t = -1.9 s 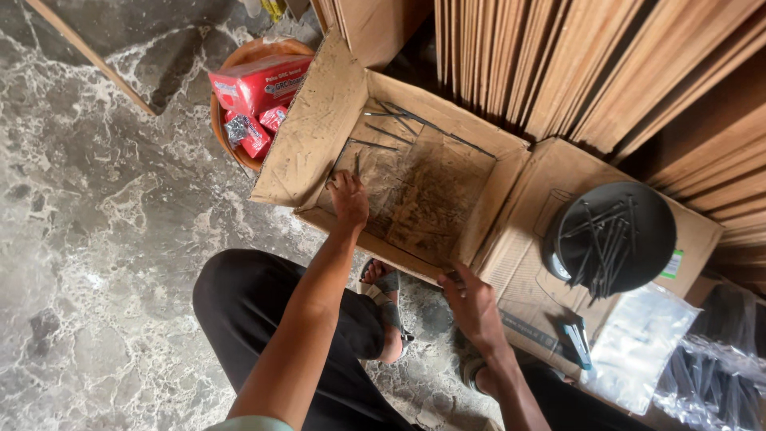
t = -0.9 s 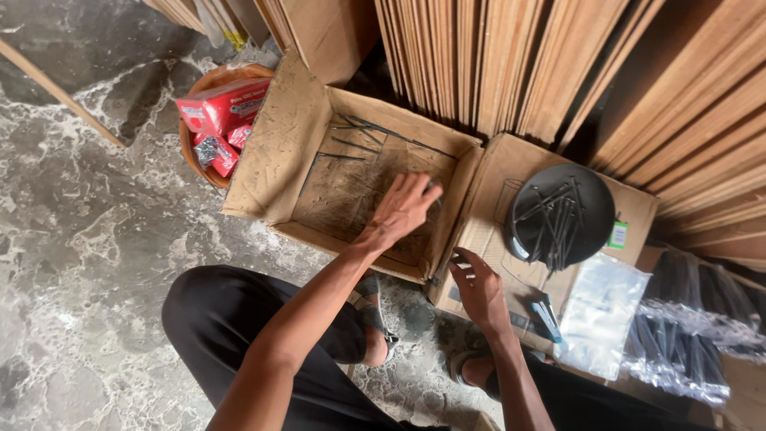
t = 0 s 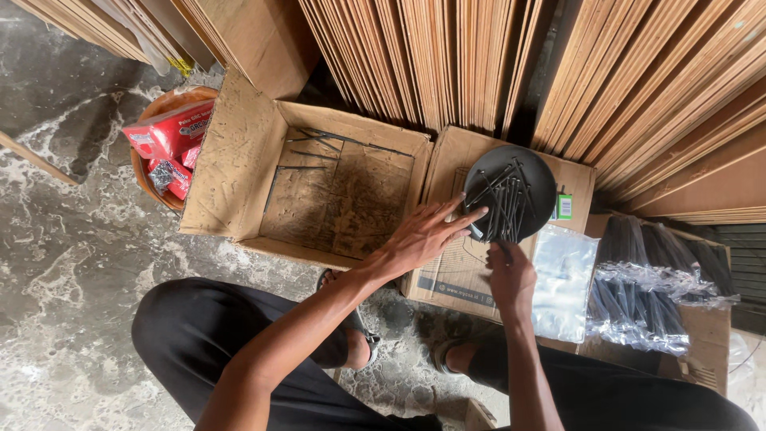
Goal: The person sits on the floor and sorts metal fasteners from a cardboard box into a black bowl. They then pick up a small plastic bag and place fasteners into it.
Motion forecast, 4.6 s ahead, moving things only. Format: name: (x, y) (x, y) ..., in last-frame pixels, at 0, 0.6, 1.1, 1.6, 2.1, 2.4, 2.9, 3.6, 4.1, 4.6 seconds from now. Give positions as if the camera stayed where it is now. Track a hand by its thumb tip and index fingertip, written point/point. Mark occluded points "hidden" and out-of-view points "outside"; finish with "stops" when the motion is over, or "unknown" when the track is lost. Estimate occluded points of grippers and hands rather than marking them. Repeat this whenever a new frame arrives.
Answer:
long dark nail: (270, 189) (270, 189) (266, 195) (285, 183) (405, 175) (467, 223) (516, 234) hidden hidden hidden
left hand: (466, 230)/(486, 207) (334, 208)/(330, 208) (294, 203)/(267, 186) (290, 200)/(291, 199) (411, 203)/(407, 197) (468, 226)/(462, 227) (431, 214)/(431, 216) (372, 170)/(372, 157) (373, 161)/(378, 147) (371, 171)/(368, 153)
right hand: (493, 247)/(494, 242) (399, 258)/(399, 249) (358, 260)/(357, 255) (369, 256)/(369, 255) (415, 253)/(414, 238) (460, 253)/(456, 243) (510, 249)/(509, 239) (411, 237)/(407, 229) (408, 241)/(406, 238) (413, 246)/(411, 239)

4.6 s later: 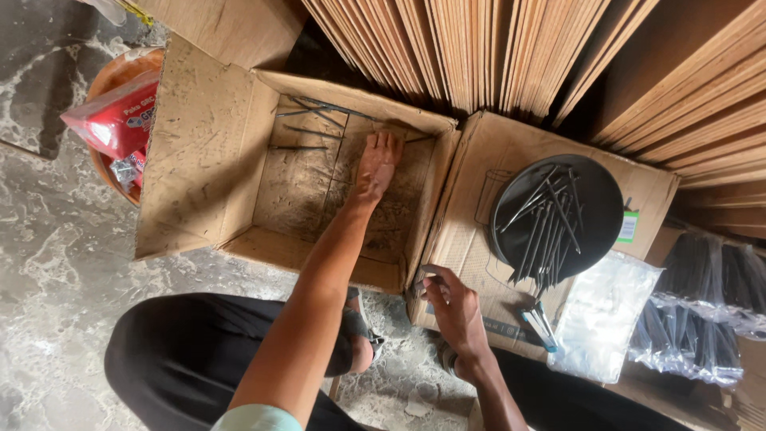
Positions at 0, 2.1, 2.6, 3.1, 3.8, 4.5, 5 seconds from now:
long dark nail: (311, 132) (311, 132) (304, 138) (326, 165) (327, 186) (467, 281) (549, 286)
left hand: (378, 177)/(375, 149) (329, 178)/(324, 158) (311, 160)/(314, 138) (327, 178)/(331, 172) (310, 198)/(309, 200) (466, 274)/(469, 276) (435, 240)/(436, 226)
right hand: (424, 283)/(423, 269) (379, 286)/(381, 273) (395, 273)/(393, 266) (402, 298)/(399, 290) (402, 309)/(399, 298) (449, 329)/(470, 294) (536, 317)/(538, 301)

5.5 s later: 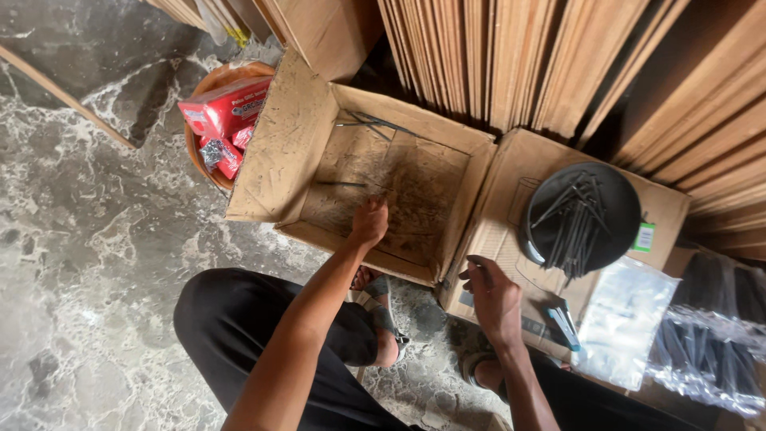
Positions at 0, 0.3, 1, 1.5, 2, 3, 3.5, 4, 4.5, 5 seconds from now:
long dark nail: (341, 183) (342, 181) (416, 195) (542, 270) (588, 289) hidden hidden hidden hidden hidden
long dark nail: (371, 127) (371, 127) (371, 127) (371, 127) (371, 127) (371, 127) (375, 134) (374, 160) (421, 202) (497, 271)
left hand: (382, 212)/(381, 206) (353, 189)/(349, 190) (413, 202)/(406, 198) (500, 255)/(524, 258) (512, 274)/(555, 270) (403, 202)/(405, 192) (373, 136)/(374, 121) (376, 153)/(377, 152) (417, 200)/(422, 195) (471, 258)/(490, 256)
right hand: (471, 269)/(467, 259) (435, 261)/(431, 254) (470, 274)/(465, 263) (544, 286)/(545, 271) (578, 304)/(575, 293) (458, 275)/(452, 266) (437, 255)/(432, 254) (440, 264)/(435, 263) (465, 278)/(469, 251) (498, 293)/(492, 284)

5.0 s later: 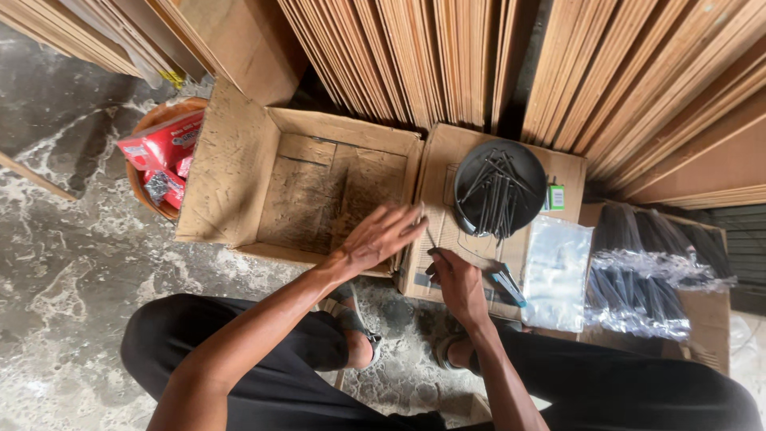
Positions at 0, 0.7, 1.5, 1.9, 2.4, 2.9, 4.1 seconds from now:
long dark nail: (431, 237) (459, 212) hidden hidden hidden hidden hidden
long dark nail: (345, 192) (342, 183) (342, 182) (344, 174) (412, 194) (481, 187) hidden
long dark nail: (303, 160) (303, 160) (303, 160) (303, 160) (303, 160) (303, 160) (341, 187)
left hand: (405, 229)/(420, 222) (340, 222)/(345, 206) (340, 203)/(335, 197) (349, 179)/(344, 175) (400, 163)/(395, 154) (321, 190)/(321, 181) (349, 194)/(353, 179)
right hand: (434, 255)/(429, 250) (447, 229)/(448, 216) (382, 230)/(378, 217) (391, 220)/(389, 200) (421, 221)/(422, 212) (480, 216)/(487, 209) (409, 244)/(407, 235)

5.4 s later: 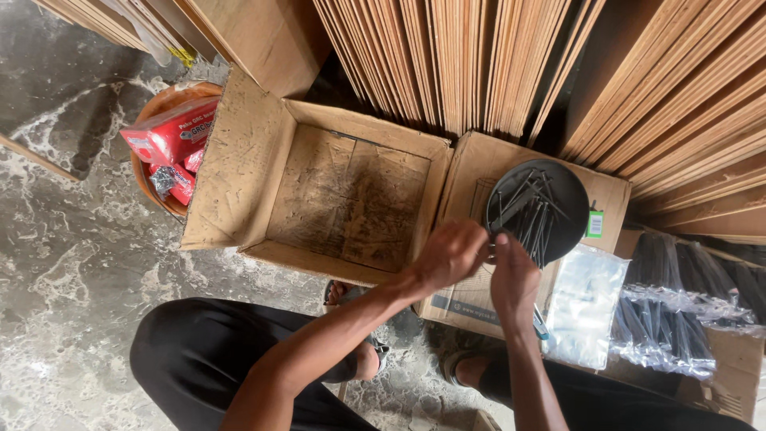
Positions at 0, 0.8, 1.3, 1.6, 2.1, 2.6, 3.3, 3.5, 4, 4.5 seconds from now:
long dark nail: (493, 237) (495, 202) hidden hidden hidden hidden hidden hidden hidden hidden
long dark nail: (351, 138) (351, 138) (350, 133) (351, 129) (401, 180) (486, 269) (560, 320) (597, 313) (597, 326) (574, 295)
left hand: (486, 243)/(478, 246) (348, 159)/(354, 140) (362, 149)/(362, 136) (362, 141)/(361, 143) (414, 171)/(403, 166) (496, 262)/(488, 255) (524, 302)/(526, 293) (523, 282)/(526, 273) (537, 277)/(541, 267) (546, 280)/(550, 268)
right hand: (498, 242)/(493, 236) (492, 231)/(504, 222) (430, 246)/(431, 235) (427, 247)/(428, 238) (425, 252)/(426, 242) (472, 307)/(476, 289) (543, 335)/(543, 321) (578, 328)/(575, 315) (578, 320)/(575, 313) (560, 288)/(557, 282)

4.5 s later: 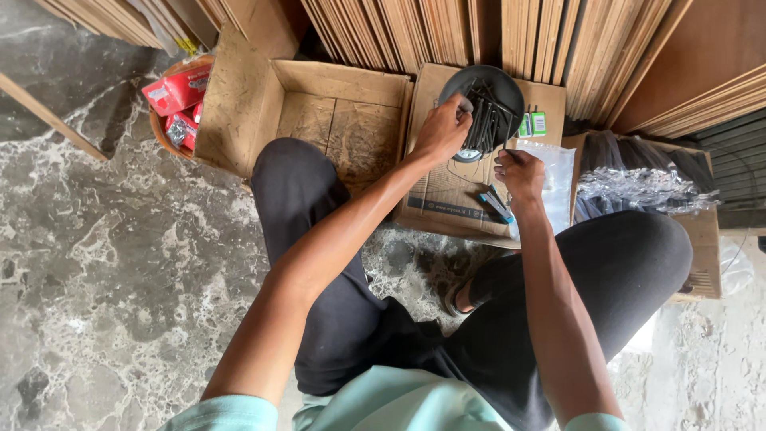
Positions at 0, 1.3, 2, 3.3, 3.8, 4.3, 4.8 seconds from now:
long dark nail: (510, 152) (489, 139) hidden hidden hidden hidden hidden
left hand: (470, 115)/(474, 110) (452, 108)/(458, 106) (457, 103)/(461, 102) (466, 103)/(470, 100) (464, 104)/(470, 100) (465, 104)/(470, 101) (480, 113)/(484, 109)
right hand: (500, 154)/(500, 154) (490, 145)/(489, 155) (501, 140)/(492, 155) (485, 141)/(492, 138) (489, 143)/(494, 142) (490, 142)/(495, 142) (522, 150)/(525, 155)

